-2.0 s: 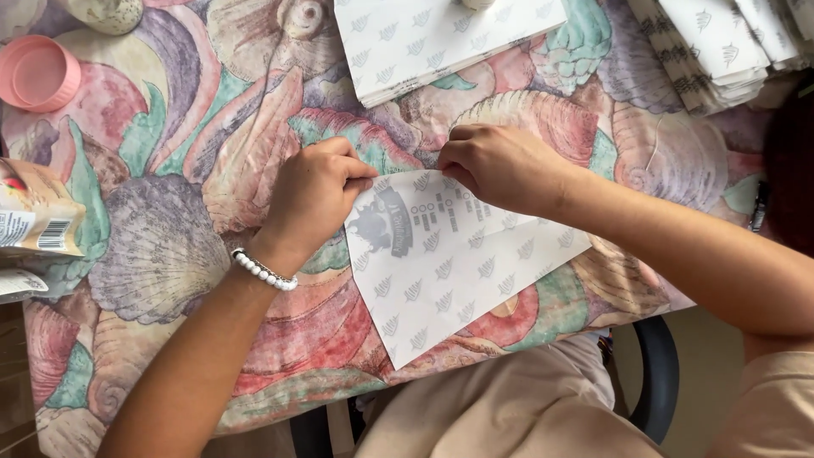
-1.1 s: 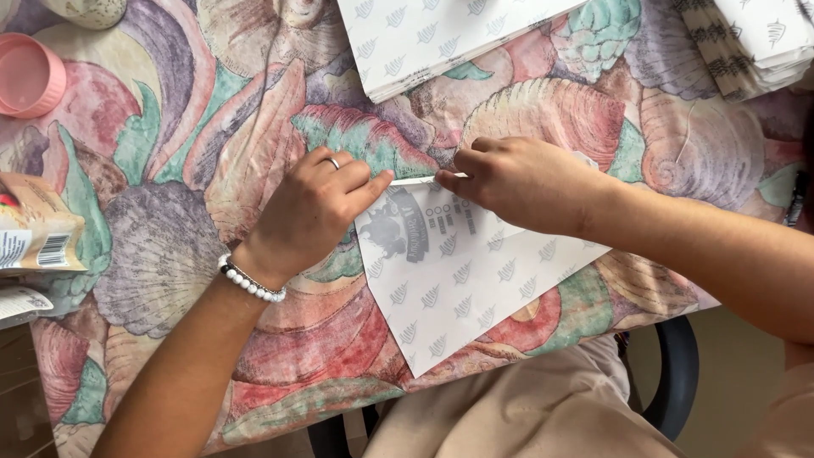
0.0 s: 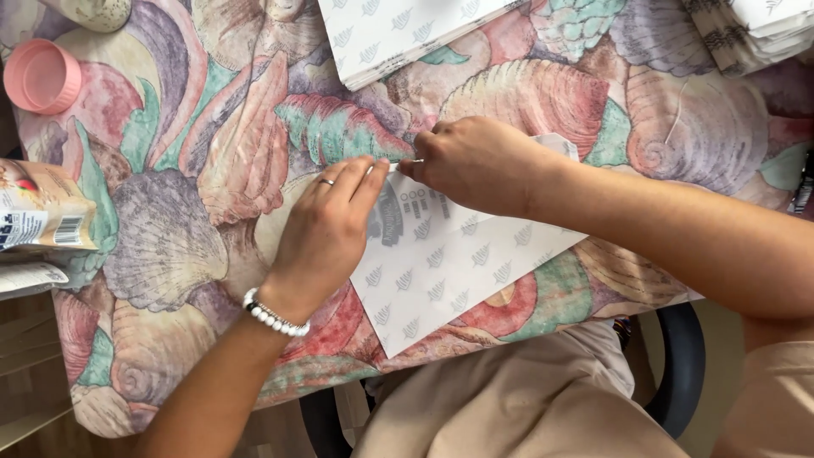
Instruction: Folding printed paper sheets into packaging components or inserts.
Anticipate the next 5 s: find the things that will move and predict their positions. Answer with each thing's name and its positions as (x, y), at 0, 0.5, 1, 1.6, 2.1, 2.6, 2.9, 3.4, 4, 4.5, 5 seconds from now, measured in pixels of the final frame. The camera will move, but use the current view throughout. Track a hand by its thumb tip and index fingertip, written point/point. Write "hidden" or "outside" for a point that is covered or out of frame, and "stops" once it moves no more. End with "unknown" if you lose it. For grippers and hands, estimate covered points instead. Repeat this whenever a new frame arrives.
left hand: (360, 191)/(383, 165) (364, 200)/(392, 164) (363, 202)/(402, 169) (386, 199)/(426, 158) (397, 194)/(441, 160) (413, 200)/(449, 156) (419, 201)/(457, 155) (364, 204)/(402, 160) (370, 209)/(408, 164) (371, 208)/(409, 170) (374, 206)/(407, 173)
right hand: (443, 166)/(429, 173) (518, 153)/(495, 155) (507, 168)/(474, 166) (548, 154)/(490, 145) (533, 161)/(474, 151) (550, 157)/(518, 148) (541, 162)/(528, 156) (498, 182)/(481, 160) (466, 180)/(446, 165) (583, 161)/(575, 160) (572, 167)/(557, 168)

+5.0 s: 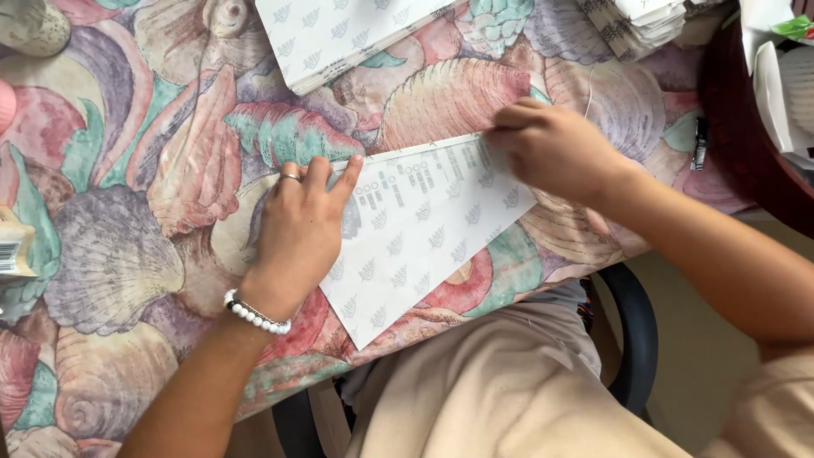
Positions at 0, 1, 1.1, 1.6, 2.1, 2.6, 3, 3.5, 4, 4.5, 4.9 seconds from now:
printed white paper sheet: (407, 226) (468, 131) (434, 15) (302, 15) (453, 170) (455, 173) (484, 185) (467, 180) stops
left hand: (326, 201)/(356, 167) (431, 105)/(413, 107) (384, 50)/(355, 41) (271, 92)/(214, 8) (332, 195)/(333, 177) (342, 213)/(342, 198) (366, 258)/(376, 251) (366, 253)/(372, 248) (362, 254)/(377, 238) (362, 260)/(380, 242) (363, 260)/(378, 245)
right hand: (505, 148)/(493, 151) (555, 97)/outside (533, 69)/outside (469, 41)/outside (457, 98)/(396, 96) (430, 274)/(405, 254) (439, 283)/(418, 266) (425, 257)/(415, 235) (475, 223)/(462, 217) (501, 213)/(487, 206) (505, 214)/(491, 205)

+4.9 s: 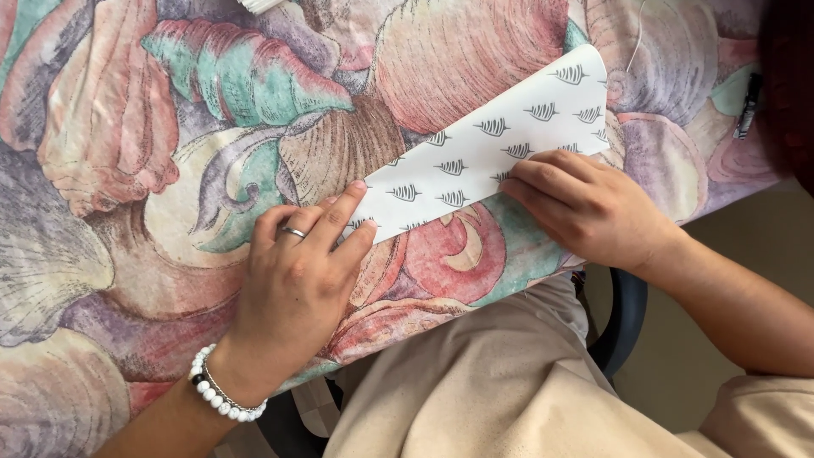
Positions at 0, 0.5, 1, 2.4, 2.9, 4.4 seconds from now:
printed white paper sheet: (481, 153) (482, 156) (501, 143) (487, 147) (486, 140) (494, 125)
left hand: (352, 247)/(370, 229) (359, 248)/(370, 231) (345, 253)/(361, 242) (367, 243)/(403, 219) (369, 245)/(398, 218) (357, 251)/(426, 219)
right hand: (526, 190)/(508, 179) (532, 188)/(531, 173) (388, 233)/(363, 172) (545, 175)/(549, 169) (458, 194)/(430, 149) (426, 182)/(405, 138)

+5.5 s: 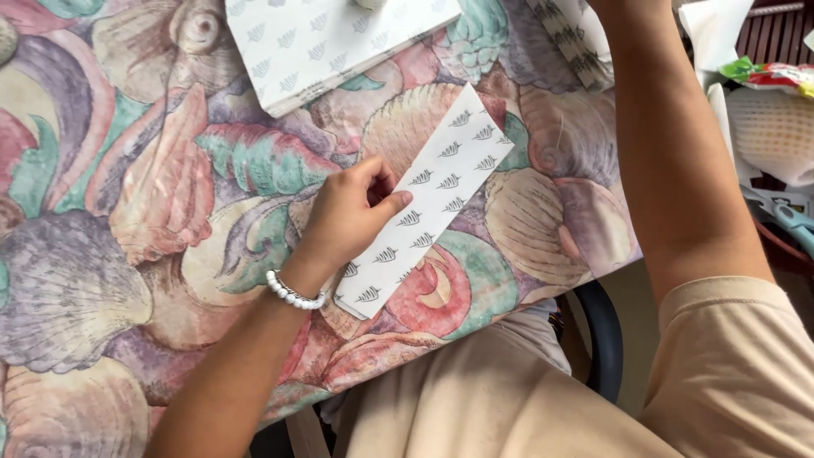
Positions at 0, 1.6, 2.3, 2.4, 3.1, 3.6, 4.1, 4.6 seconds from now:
printed white paper sheet: (430, 197) outside stops
thin bunch of printed paper sheets: (331, 41) (331, 41) (329, 6) (324, 4) (329, 0) outside (325, 2) (307, 13)
left hand: (404, 197)/(393, 193) (223, 62)/(205, 51) (287, 69)/(262, 56) (320, 100)/(305, 59) (301, 73)/(306, 82) (321, 95)/(300, 75) (303, 67)/(303, 72) outside/(123, 44)

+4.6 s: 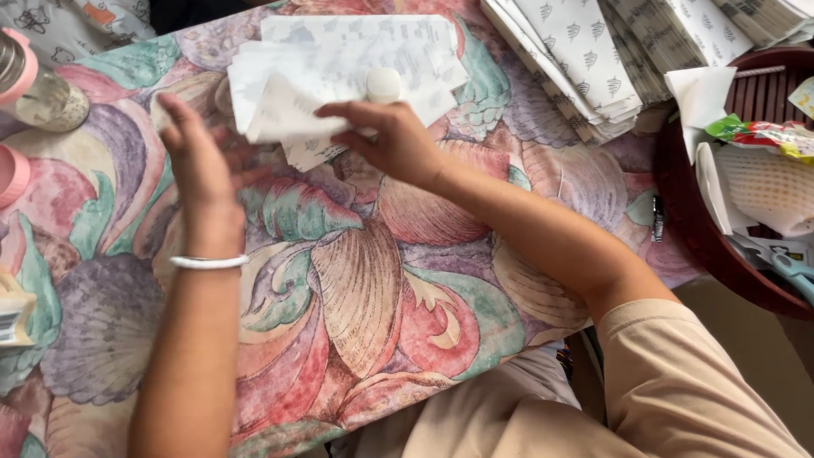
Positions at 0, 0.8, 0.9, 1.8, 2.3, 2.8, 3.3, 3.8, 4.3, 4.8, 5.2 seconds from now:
thin bunch of printed paper sheets: (333, 92) (274, 173) (280, 171) (210, 211) (286, 180) (318, 176) (323, 187) (329, 172) (319, 179) (327, 186) (312, 170)
left hand: (156, 91)/(175, 116) (235, 186)/(222, 169) (234, 187)/(223, 170) (170, 256)/(148, 233) (218, 208)/(193, 179) (242, 203)/(224, 170) (223, 207)/(216, 201) (226, 209)/(222, 195) (226, 207)/(226, 209) (226, 211)/(223, 202) (217, 208)/(221, 209)
right hand: (333, 141)/(317, 116) (331, 173)/(336, 152) (346, 210)/(350, 181) (354, 170)/(345, 39) (415, 164)/(414, 94) (437, 165)/(453, 84) (435, 169)/(454, 87) (435, 164)/(451, 91) (434, 161)/(462, 84) (425, 164)/(457, 90) (424, 167)/(449, 96)

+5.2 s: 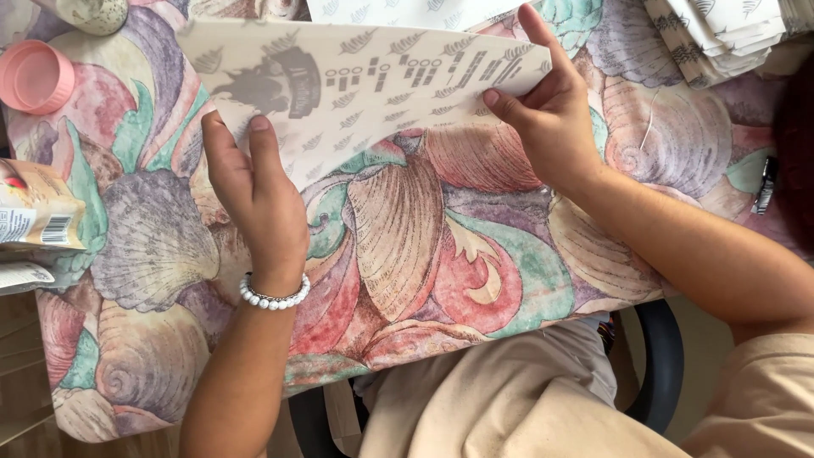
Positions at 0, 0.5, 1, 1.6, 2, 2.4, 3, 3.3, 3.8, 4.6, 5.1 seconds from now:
thin bunch of printed paper sheets: (356, 89) (353, 87) (341, 94) (368, 142) (451, 239) (456, 236) (448, 239) (447, 245) (443, 245) (458, 242) (461, 241)
left hand: (249, 122)/(255, 125) (258, 122)/(224, 100) (258, 123)/(259, 113) (285, 188)/(297, 202) (345, 185)/(339, 151) (362, 175)/(362, 177) (356, 167)/(356, 177) (355, 172)/(362, 179) (353, 174)/(353, 188) (378, 198)/(395, 169) (379, 200)/(393, 167)
right hand: (485, 98)/(526, 9) (496, 70)/outside (416, 23)/(417, 31) (444, 42)/(446, 62) (445, 153)/(446, 155) (446, 151)/(451, 153) (455, 161)/(453, 161) (448, 168)/(451, 168) (437, 172)/(453, 174) (478, 155)/(474, 157) (526, 150)/(487, 150)

